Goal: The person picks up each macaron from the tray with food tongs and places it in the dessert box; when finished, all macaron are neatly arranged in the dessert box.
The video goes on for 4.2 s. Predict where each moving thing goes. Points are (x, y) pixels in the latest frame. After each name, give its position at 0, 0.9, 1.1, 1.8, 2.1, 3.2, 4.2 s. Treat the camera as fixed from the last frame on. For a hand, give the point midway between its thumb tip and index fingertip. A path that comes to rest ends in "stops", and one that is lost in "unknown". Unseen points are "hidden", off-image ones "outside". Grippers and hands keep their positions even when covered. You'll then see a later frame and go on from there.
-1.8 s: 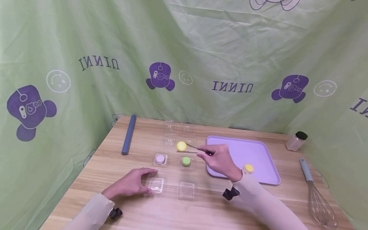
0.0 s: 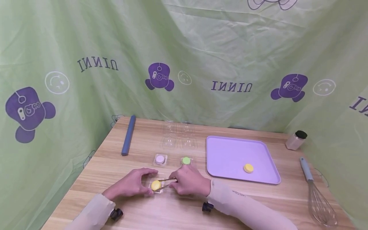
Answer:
metal food tongs: (167, 183) (167, 181) (168, 180) (186, 154) (196, 145) (236, 137) (258, 158)
left hand: (155, 184) (155, 184) (155, 184) (159, 176) (173, 180) (183, 189) (184, 189)
right hand: (168, 185) (171, 182) (171, 181) (186, 157) (198, 148) (239, 140) (264, 162)

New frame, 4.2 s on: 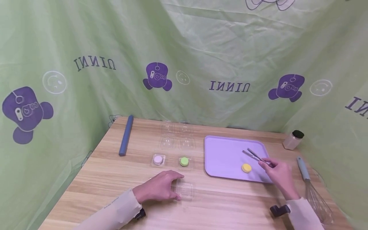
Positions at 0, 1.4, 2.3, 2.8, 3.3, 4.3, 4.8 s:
metal food tongs: (255, 157) (256, 173) (256, 166) (261, 149) (249, 143) (211, 164) (201, 179)
yellow macaron: (246, 168) (247, 169) (248, 161) (254, 143) (241, 136) (198, 159) (189, 177)
right hand: (262, 162) (261, 177) (261, 170) (267, 155) (254, 149) (214, 167) (204, 182)

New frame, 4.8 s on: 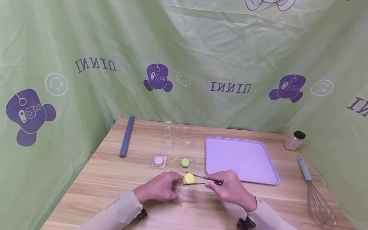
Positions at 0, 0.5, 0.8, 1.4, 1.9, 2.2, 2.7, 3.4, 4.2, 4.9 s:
metal food tongs: (202, 180) (200, 188) (198, 189) (197, 189) (197, 189) (198, 187) (204, 172) (233, 145) (275, 143) (277, 156)
yellow macaron: (189, 178) (188, 187) stops
right hand: (205, 183) (202, 190) (200, 191) (199, 191) (201, 191) (202, 189) (208, 175) (237, 147) (281, 145) (286, 155)

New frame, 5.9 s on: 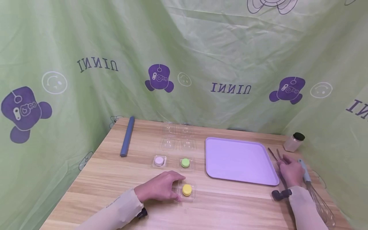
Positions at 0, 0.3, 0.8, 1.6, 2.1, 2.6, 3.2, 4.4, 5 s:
left hand: (183, 191) (183, 191) (184, 184) (153, 121) (146, 105) (148, 100) (155, 107) (164, 124) (164, 126)
right hand: (285, 158) (287, 158) (290, 156) (284, 126) (250, 102) (215, 94) (180, 107) (172, 125) (172, 125)

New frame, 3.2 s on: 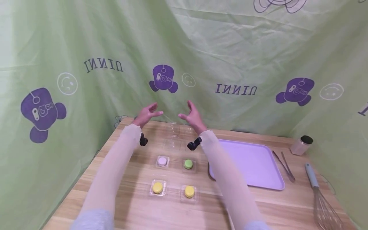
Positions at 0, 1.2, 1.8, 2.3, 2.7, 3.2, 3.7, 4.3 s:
clear plastic dome lid: (173, 128) (173, 128) (172, 128) (172, 127) (175, 120) (179, 117) (178, 127) (174, 134)
left hand: (158, 107) (168, 125) (167, 126) (167, 121) (169, 118) (169, 114) (171, 122) (175, 136)
right hand: (183, 107) (176, 125) (175, 126) (176, 123) (178, 120) (183, 116) (183, 128) (181, 139)

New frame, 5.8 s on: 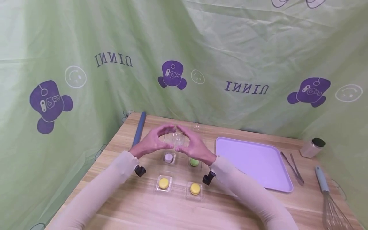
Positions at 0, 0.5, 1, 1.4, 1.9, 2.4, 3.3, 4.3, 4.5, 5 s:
clear plastic dome lid: (174, 137) (171, 145) (170, 154) stops
left hand: (174, 137) (170, 145) (168, 154) (167, 155) (166, 156) (167, 157) (168, 142) (185, 106) (188, 112) (192, 121)
right hand: (176, 138) (173, 145) (171, 155) (171, 156) (171, 160) (172, 160) (178, 140) (212, 110) (210, 115) (207, 124)

